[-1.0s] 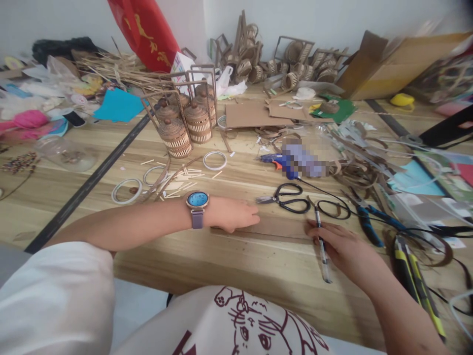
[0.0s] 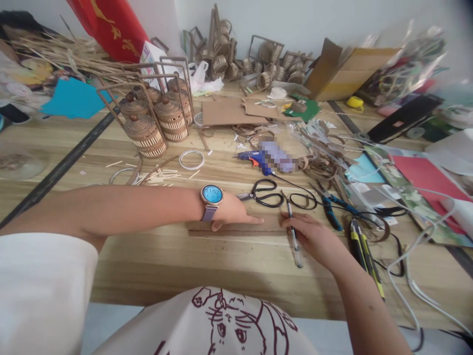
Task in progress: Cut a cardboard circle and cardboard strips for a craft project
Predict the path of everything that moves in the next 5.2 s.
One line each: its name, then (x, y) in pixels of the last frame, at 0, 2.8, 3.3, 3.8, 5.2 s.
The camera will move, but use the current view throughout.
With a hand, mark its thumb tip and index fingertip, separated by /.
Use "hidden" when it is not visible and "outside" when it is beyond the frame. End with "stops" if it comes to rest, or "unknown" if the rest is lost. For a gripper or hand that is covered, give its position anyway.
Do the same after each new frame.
black and clear pen: (293, 232) (302, 232) (302, 231) (305, 247) (351, 242)
right hand: (298, 229)/(281, 230) (291, 227)/(285, 228) (291, 227)/(285, 227) (274, 239)/(267, 237) (311, 233)/(312, 237)

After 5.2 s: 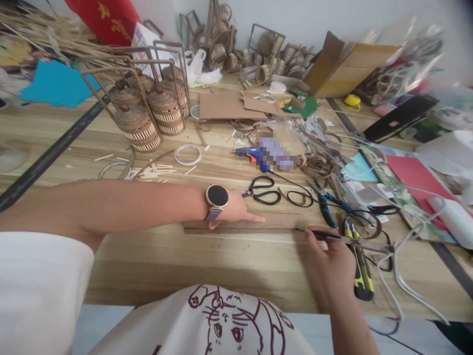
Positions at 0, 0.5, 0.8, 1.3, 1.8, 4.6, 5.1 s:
black and clear pen: (346, 240) (288, 243) (272, 240) (356, 250) (274, 246) (268, 245) (227, 238)
right hand: (307, 231)/(307, 235) (257, 232)/(257, 235) (245, 231)/(243, 234) (315, 233)/(317, 237) (245, 236)/(242, 237) (250, 235)/(250, 235) (210, 234)/(207, 234)

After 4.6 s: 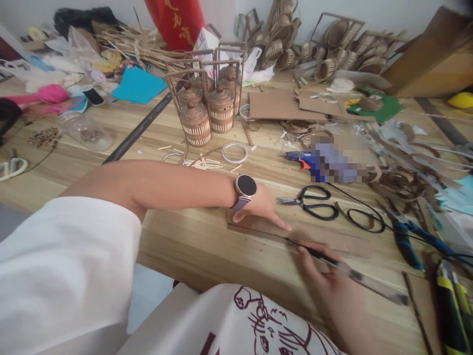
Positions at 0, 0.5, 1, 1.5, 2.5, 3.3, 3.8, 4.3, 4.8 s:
black and clear pen: (343, 268) (288, 246) (259, 241) (330, 258) (301, 249) (398, 260) (287, 178) stops
long narrow cardboard strip: (297, 231) (298, 233) (299, 231) (300, 230) (298, 232) (296, 232) (285, 229) (282, 229) (290, 220)
left hand: (238, 207)/(283, 220) (247, 212)/(278, 222) unknown
right hand: (301, 249)/(299, 249) (257, 236)/(254, 236) (238, 230)/(237, 233) (290, 241)/(289, 248) (271, 236)/(269, 239) (376, 239)/(373, 233) (327, 207)/(322, 200) (330, 245)/(322, 232) (336, 218)/(326, 213)

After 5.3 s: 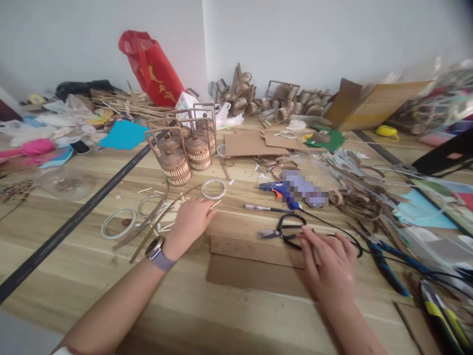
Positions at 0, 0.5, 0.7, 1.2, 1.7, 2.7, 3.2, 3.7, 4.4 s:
yellow and black utility knife: (446, 320) (446, 320) (446, 320) (446, 320) outside (336, 288) (332, 299) (298, 284) (268, 272)
long narrow cardboard strip: (265, 251) (265, 251) (265, 251) (265, 251) (265, 251) (270, 245) (270, 240) (266, 242) (266, 242)
wider cardboard strip: (259, 275) (259, 275) (259, 275) (259, 275) (259, 275) (269, 274) (261, 264) (252, 262) (252, 262)
left hand: (212, 210)/(212, 210) (275, 256)/(269, 251) (272, 294)/(269, 264) (261, 290)/(260, 253) (263, 288)/(260, 253) (263, 289)/(264, 264) (255, 275)/(258, 255) (249, 239)/(246, 214) unknown
right hand: (303, 239)/(300, 226) (354, 235)/(352, 230) (368, 235)/(362, 232) (392, 254)/(391, 257) (437, 327)/(454, 336) (324, 268)/(316, 241) (316, 269)/(304, 266) unknown

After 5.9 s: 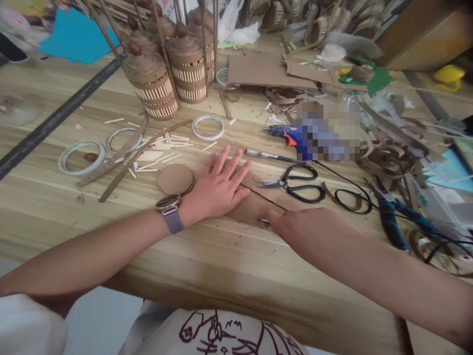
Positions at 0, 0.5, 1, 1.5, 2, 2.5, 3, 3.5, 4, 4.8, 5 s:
yellow and black utility knife: (268, 223) (272, 224) (280, 228) (285, 229) (295, 233) (299, 236) (308, 239) (319, 243) (329, 247) (333, 249) (346, 254)
right hand: (298, 227)/(278, 228) (303, 227)/(282, 228) (304, 229)/(284, 225) (307, 230)/(289, 226) (322, 235)/(297, 230) (326, 239)/(300, 233) (339, 242)/(311, 238) (351, 247)/(323, 244) (362, 251)/(337, 250) (357, 253)/(349, 260) (356, 255)/(357, 263)

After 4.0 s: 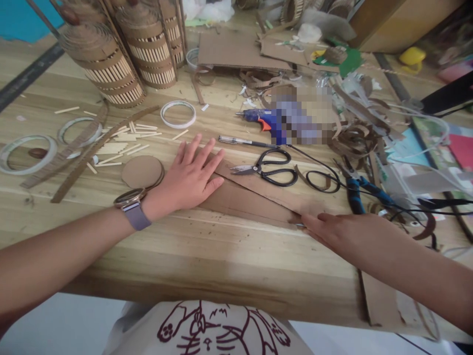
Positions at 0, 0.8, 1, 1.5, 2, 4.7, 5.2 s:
yellow and black utility knife: (302, 226) (305, 228) (317, 231) (274, 216) (240, 207) (302, 226) (306, 227)
right hand: (329, 226)/(309, 228) (325, 229)/(318, 236) (325, 231)/(326, 238) (278, 220)/(281, 220) (255, 208)/(253, 211) (310, 228)/(317, 236) (307, 229)/(317, 236)

